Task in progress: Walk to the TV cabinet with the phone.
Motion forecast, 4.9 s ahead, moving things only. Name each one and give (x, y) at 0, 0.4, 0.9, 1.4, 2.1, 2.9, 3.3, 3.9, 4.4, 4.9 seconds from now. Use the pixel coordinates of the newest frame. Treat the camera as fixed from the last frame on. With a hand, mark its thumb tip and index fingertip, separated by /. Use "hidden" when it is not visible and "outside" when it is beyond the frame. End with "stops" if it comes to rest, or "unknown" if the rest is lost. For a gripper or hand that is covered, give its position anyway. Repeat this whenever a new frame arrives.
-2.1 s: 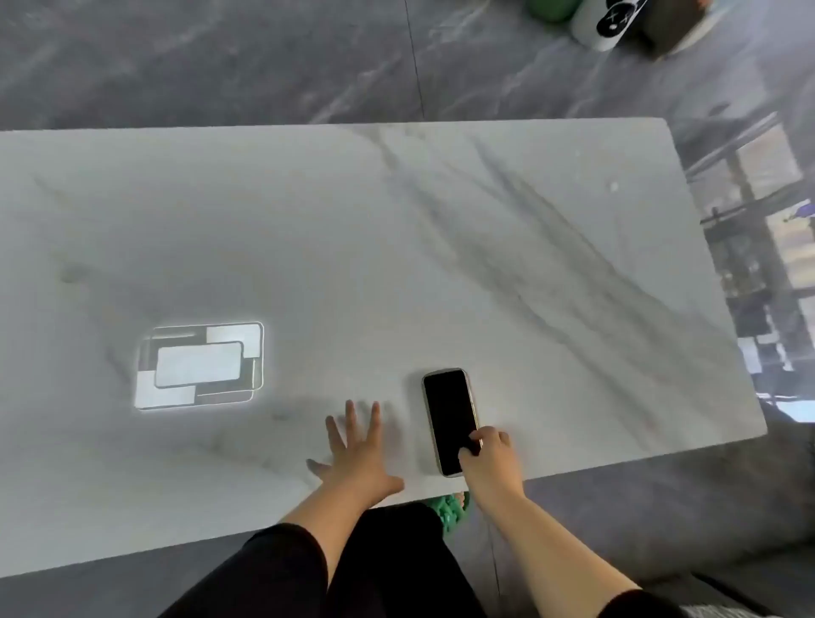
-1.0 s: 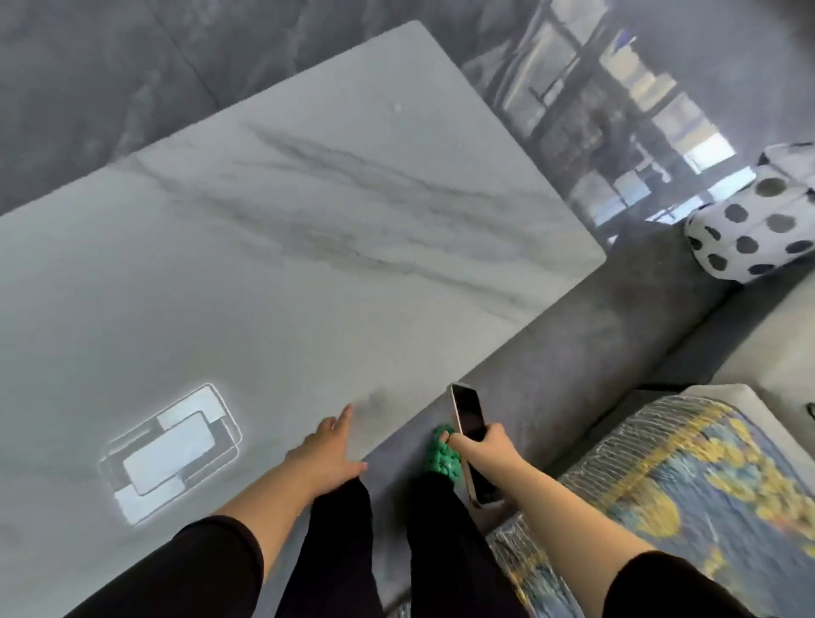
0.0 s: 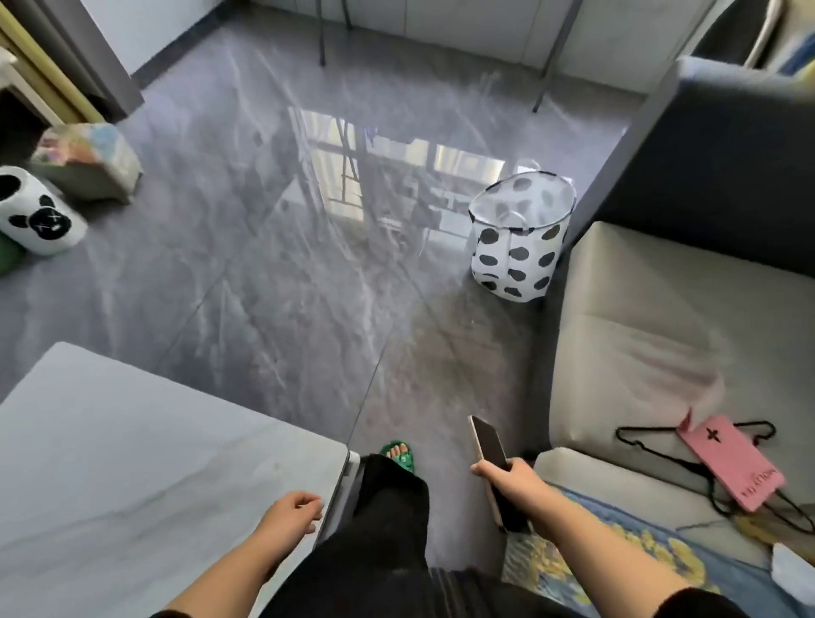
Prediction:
black smartphone in clear case: (498, 473) (498, 294) (360, 176) (162, 135) outside outside outside outside outside outside
left hand: (318, 505)/(322, 509) (349, 316)/(352, 322) (288, 262)/(292, 266) (158, 275)/(156, 266) outside outside outside outside outside outside
right hand: (469, 465)/(487, 480) (479, 311)/(496, 323) (358, 210)/(374, 213) (188, 182)/(206, 176) outside outside outside outside outside outside

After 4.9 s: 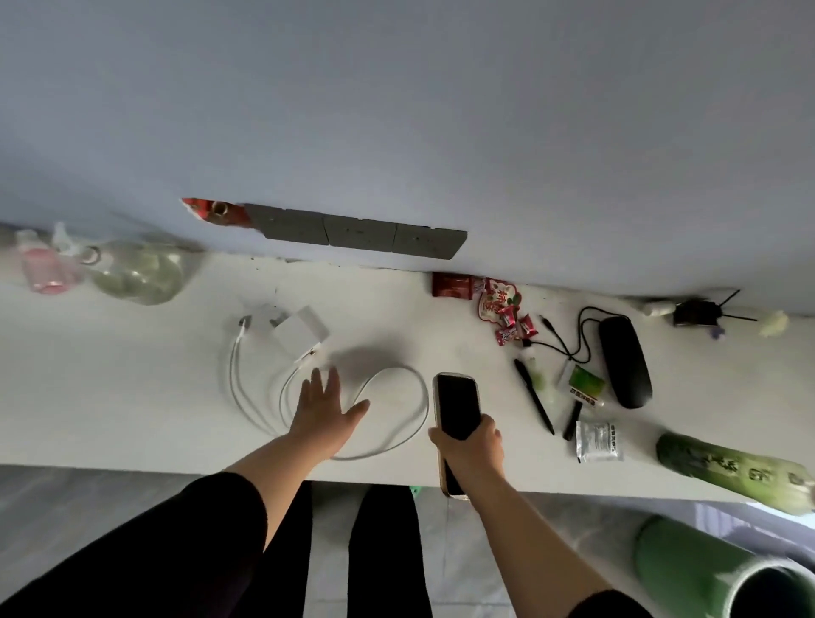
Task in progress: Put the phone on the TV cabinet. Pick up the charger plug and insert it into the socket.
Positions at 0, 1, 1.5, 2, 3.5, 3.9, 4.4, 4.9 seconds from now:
black smartphone in clear case: (460, 431) (449, 394) (399, 387) stops
white charger plug: (298, 334) (298, 334) (298, 334) (339, 321) (349, 258) (344, 252) (346, 252) (352, 253)
left hand: (366, 397)/(329, 364) (400, 419)/(336, 346) (294, 385)/(250, 352) (342, 362)/(275, 312) (356, 369)/(298, 301) (357, 369)/(299, 303) (356, 369)/(298, 304) (333, 364)/(296, 313)
right hand: (431, 433)/(469, 424) (438, 392)/(495, 388) (306, 340)/(334, 333) (319, 329)/(351, 319) (347, 257)/(340, 259) (344, 248)/(336, 260) (343, 240)/(340, 259) (361, 293)/(330, 307)

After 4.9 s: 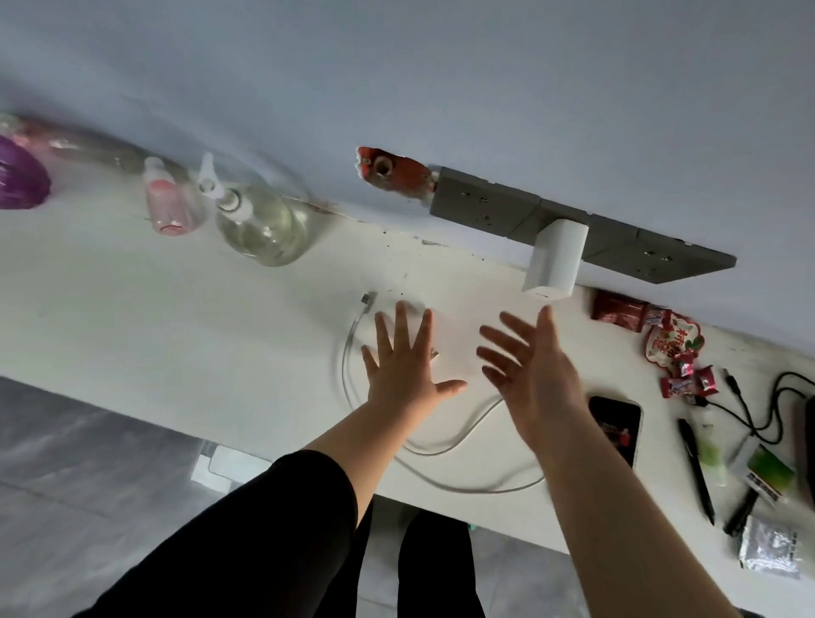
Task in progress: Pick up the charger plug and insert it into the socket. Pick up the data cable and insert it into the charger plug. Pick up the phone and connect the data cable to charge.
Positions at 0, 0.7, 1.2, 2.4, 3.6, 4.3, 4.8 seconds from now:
black smartphone in clear case: (614, 436) (614, 436) (614, 436) (614, 436) (614, 436) (612, 458) (578, 449)
white data cable: (452, 463) (518, 399) (459, 466) (471, 448) (471, 446) (462, 450) (458, 448)
left hand: (465, 380)/(429, 309) (380, 392)/(327, 311) (407, 377)/(340, 309) (469, 388)/(399, 300) (468, 387)/(399, 301) (467, 390)/(402, 301) (409, 377)/(401, 370)
right hand: (540, 310)/(492, 317) (364, 340)/(372, 337) (486, 359)/(463, 360) (535, 315)/(509, 318) (536, 309)/(513, 312) (563, 444)/(634, 452) (532, 425)/(580, 431)

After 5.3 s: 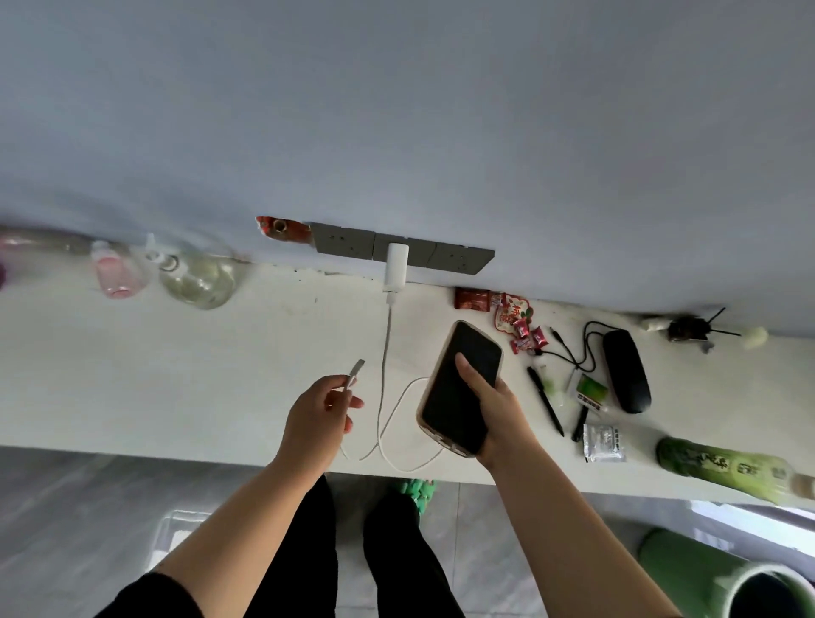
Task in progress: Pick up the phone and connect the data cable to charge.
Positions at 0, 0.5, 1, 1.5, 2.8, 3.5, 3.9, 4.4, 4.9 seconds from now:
black smartphone in clear case: (460, 387) (589, 378) (772, 349) outside outside (593, 384) (510, 381) (485, 377) (491, 376)
white data cable: (382, 442) (415, 487) (443, 512) (458, 514) (448, 459) (424, 392) stops
left hand: (344, 391)/(355, 383) (463, 466)/(476, 489) outside (677, 600)/outside (635, 539)/outside (490, 320)/(539, 324) (462, 351)/(486, 358) (455, 361)/(476, 370) (461, 363)/(482, 371)
right hand: (452, 362)/(455, 371) (608, 293)/(508, 291) (796, 229)/(591, 209) outside/(605, 218) outside/(652, 249) (600, 350)/(544, 356) (527, 371)/(505, 377) (501, 379)/(484, 393) (509, 386)/(492, 389)

